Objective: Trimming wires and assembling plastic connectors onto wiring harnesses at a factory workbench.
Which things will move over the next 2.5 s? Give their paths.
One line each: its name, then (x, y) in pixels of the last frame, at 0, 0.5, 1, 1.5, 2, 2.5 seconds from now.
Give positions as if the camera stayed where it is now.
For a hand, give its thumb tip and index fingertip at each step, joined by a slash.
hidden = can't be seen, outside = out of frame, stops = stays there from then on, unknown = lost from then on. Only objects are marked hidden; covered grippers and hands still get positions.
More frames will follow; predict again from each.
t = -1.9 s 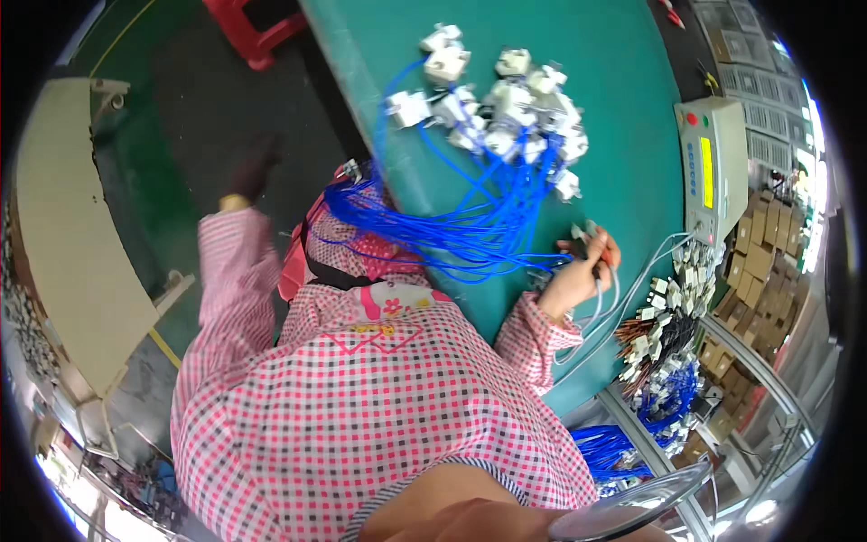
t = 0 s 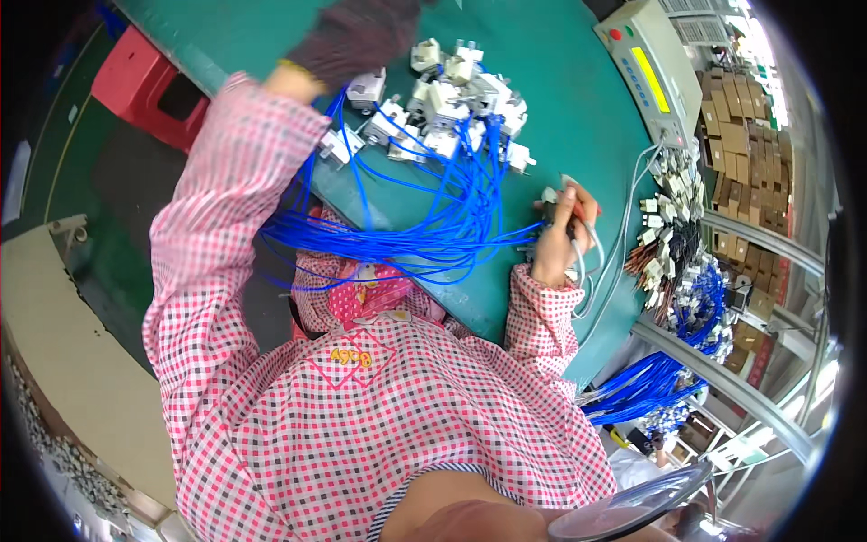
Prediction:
bundle of blue wires with white connectors: (440, 169) (440, 169) (486, 118) (521, 148) stops
red and black test probes with grey leads: (564, 210) (576, 171) (592, 168) (644, 287) (595, 304) (625, 292)
white connector with blue wire: hidden hidden hidden (602, 185) (641, 169) (647, 110)
left hand: (406, 12)/outside (458, 281)/(447, 229) (440, 136)/(442, 86) (607, 167)/(605, 147) (634, 184)/(637, 168) (648, 127)/(660, 104)
right hand: (566, 189)/(564, 181) (566, 155)/(565, 151) (586, 148)/(585, 149) (658, 275)/(653, 263) (595, 291)/(596, 289) (631, 276)/(632, 270)

